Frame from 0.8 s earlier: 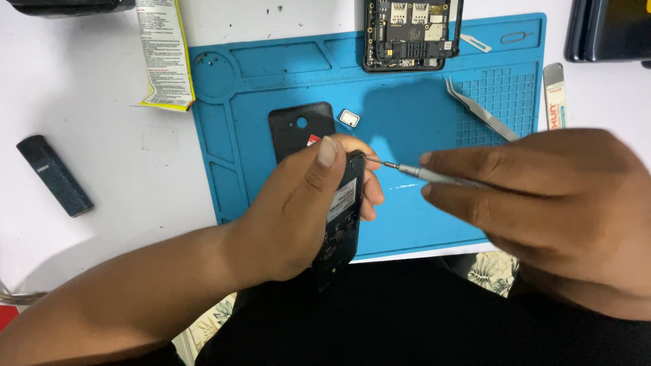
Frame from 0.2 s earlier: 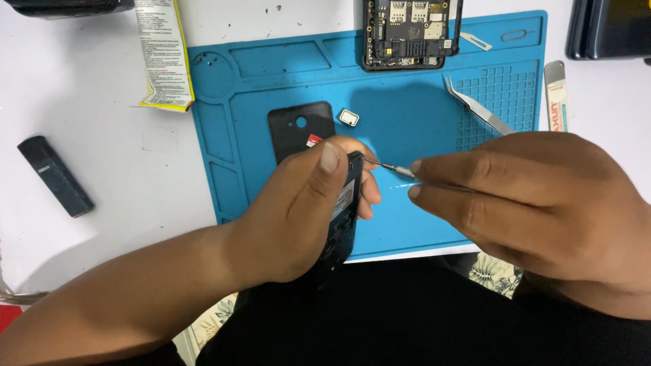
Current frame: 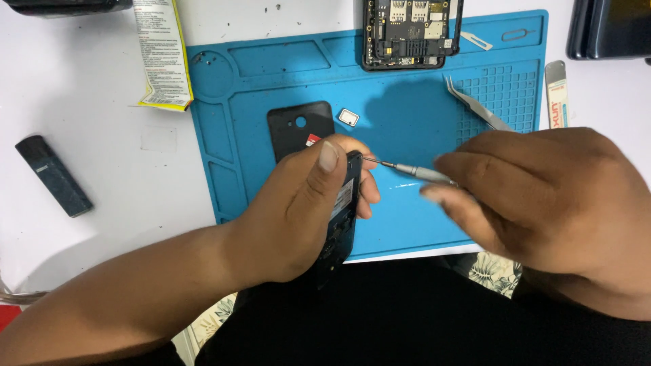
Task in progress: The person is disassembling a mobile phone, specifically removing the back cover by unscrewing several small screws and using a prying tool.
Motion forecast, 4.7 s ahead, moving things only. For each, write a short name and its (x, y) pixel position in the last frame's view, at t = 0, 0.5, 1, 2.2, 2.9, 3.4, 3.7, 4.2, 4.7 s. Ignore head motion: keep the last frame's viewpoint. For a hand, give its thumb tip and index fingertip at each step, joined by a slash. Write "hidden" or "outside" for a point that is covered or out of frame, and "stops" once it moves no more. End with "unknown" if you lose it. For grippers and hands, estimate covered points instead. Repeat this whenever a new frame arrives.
black phone with white label: (340, 219) (341, 219) (340, 217) (305, 178) (327, 203) (324, 180) (324, 170) (312, 141) (374, 180)
silver screwdriver with red cap: (435, 177) (435, 179) (434, 175) (405, 151) stops
small silver speaker module: (348, 117) (348, 117) (348, 117) hidden (358, 137) hidden hidden hidden hidden
left hand: (332, 151)/(375, 187) (334, 147)/(376, 200) (325, 138)/(379, 189) (241, 72)/(349, 98) (299, 95)/(380, 143) (271, 84)/(366, 105) (253, 80)/(355, 89) (190, 72)/(296, 40) (313, 120)/(378, 182)
right hand: (433, 203)/(441, 168) (433, 205)/(444, 173) (465, 206)/(449, 190) (382, 103)/(376, 98) (375, 148)/(375, 140) (437, 111)/(423, 106) (435, 105)/(433, 92) (378, 205)/(369, 116) (441, 140)/(426, 109)

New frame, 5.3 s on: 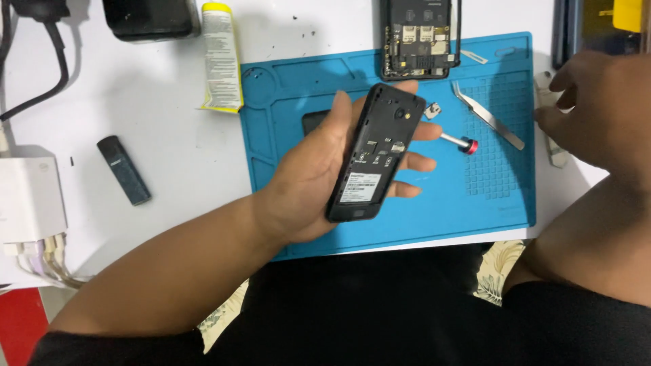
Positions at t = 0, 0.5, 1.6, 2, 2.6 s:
black phone with white label: (375, 153) (373, 148) (383, 161) (386, 174) (372, 195)
flat metal prying tool with red lettering: (549, 118) (545, 124) (556, 158) (558, 180) (601, 135)
left hand: (338, 97)/(416, 91) (305, 82)/(413, 68) (371, 119)/(429, 101) (390, 136)/(417, 141) (399, 156)/(429, 136)
right hand: (539, 110)/(558, 86) (544, 108)/(553, 80) (539, 185)/(571, 136) (562, 200)/(577, 173) (574, 143)/(559, 130)

